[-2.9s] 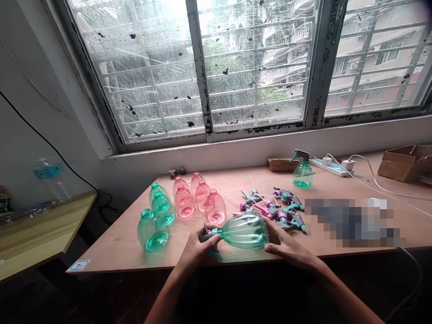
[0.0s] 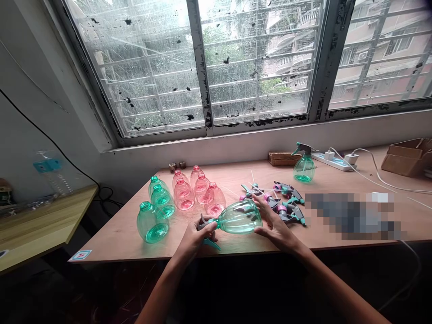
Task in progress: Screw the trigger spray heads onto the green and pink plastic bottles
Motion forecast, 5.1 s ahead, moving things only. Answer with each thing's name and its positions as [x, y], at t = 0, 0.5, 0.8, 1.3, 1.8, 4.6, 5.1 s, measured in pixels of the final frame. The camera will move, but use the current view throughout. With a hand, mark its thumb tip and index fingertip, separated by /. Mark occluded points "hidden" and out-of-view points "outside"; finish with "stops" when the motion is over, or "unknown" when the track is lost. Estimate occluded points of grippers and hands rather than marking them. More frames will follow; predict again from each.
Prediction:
green plastic bottle with trigger spray head: [238, 218] [234, 218] [236, 215] [237, 216] [240, 213] [256, 208] [257, 205]
left hand: [217, 223]/[215, 220] [213, 218]/[212, 217] [215, 220]/[214, 218] [216, 221]/[214, 218] [206, 223]/[210, 212] [220, 228]/[217, 212] [222, 228]/[222, 243]
right hand: [253, 229]/[253, 196] [249, 242]/[251, 196] [251, 229]/[255, 193] [251, 231]/[252, 196] [253, 225]/[254, 195] unknown

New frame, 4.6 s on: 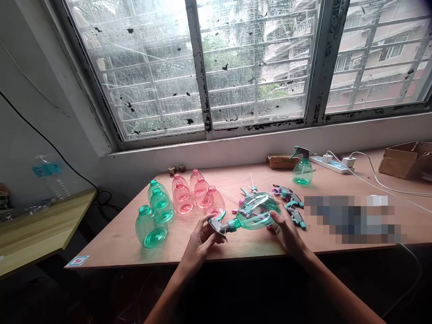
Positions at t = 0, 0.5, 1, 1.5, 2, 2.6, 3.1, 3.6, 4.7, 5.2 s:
green plastic bottle with trigger spray head: [255, 212] [257, 209] [255, 211] [254, 212] [248, 226] [200, 204] [209, 207] [216, 258] [234, 227] [236, 231]
left hand: [220, 232]/[217, 216] [222, 233]/[222, 248] [224, 239]/[227, 236] [224, 249]/[225, 223] [236, 250]/[233, 238] [210, 229]/[220, 227] [221, 232]/[206, 213] [233, 271]/[209, 212] [224, 250]/[214, 213] [226, 259]/[217, 213]

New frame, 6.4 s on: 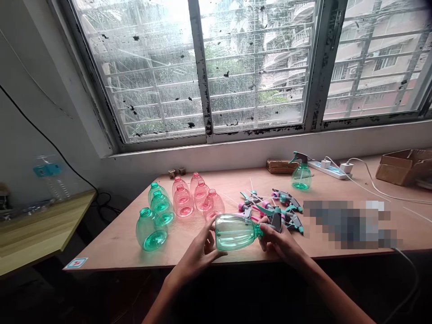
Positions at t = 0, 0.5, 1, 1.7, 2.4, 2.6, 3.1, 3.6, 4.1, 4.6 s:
left hand: [225, 255]/[217, 217] [224, 261]/[218, 219] [220, 253]/[215, 217] [222, 254]/[217, 220] [220, 252]/[215, 216] [220, 251]/[215, 217] [221, 249]/[218, 223] [221, 246]/[218, 221] [221, 247]/[213, 214] [225, 254]/[223, 226]

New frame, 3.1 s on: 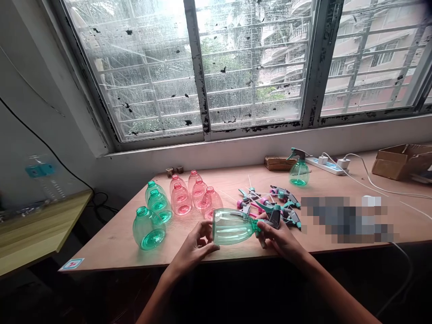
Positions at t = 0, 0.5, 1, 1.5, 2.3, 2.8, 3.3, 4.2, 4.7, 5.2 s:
left hand: [220, 246]/[216, 221] [219, 244]/[216, 218] [219, 245]/[211, 211] [223, 251]/[221, 223] [219, 244]/[215, 216] [219, 249]/[214, 215] [220, 249]/[218, 220] [219, 248]/[212, 213] [220, 245]/[217, 222] [222, 253]/[216, 217]

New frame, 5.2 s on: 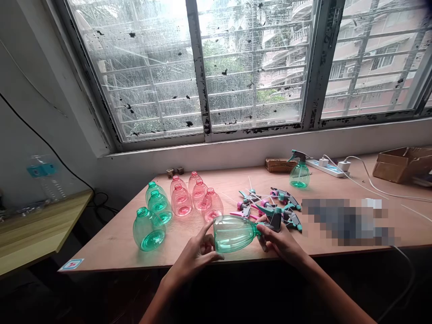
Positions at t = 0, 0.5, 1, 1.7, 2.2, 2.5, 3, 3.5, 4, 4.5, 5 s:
green plastic bottle with trigger spray head: [235, 233] [234, 225] [233, 232] [233, 232] [235, 230] [234, 228] [234, 237] [229, 231] [230, 223] [236, 222] [238, 230]
left hand: [222, 254]/[216, 219] [222, 250]/[215, 219] [221, 251]/[214, 216] [224, 252]/[217, 220] [219, 246]/[214, 216] [219, 247]/[214, 216] [222, 257]/[211, 215] unknown

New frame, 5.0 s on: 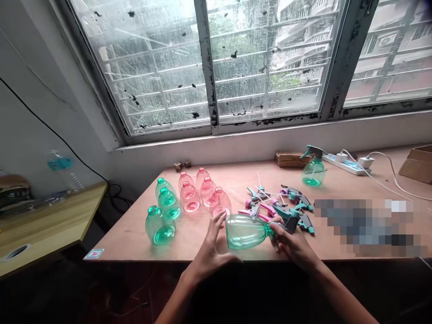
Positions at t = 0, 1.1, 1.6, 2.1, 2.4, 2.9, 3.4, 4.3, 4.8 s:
left hand: [242, 257]/[228, 213] [238, 256]/[227, 216] [235, 246]/[225, 215] [235, 250]/[227, 216] [239, 259]/[233, 224] [231, 246]/[229, 219] [234, 247]/[227, 218] [236, 252]/[228, 216] [237, 252]/[230, 219]

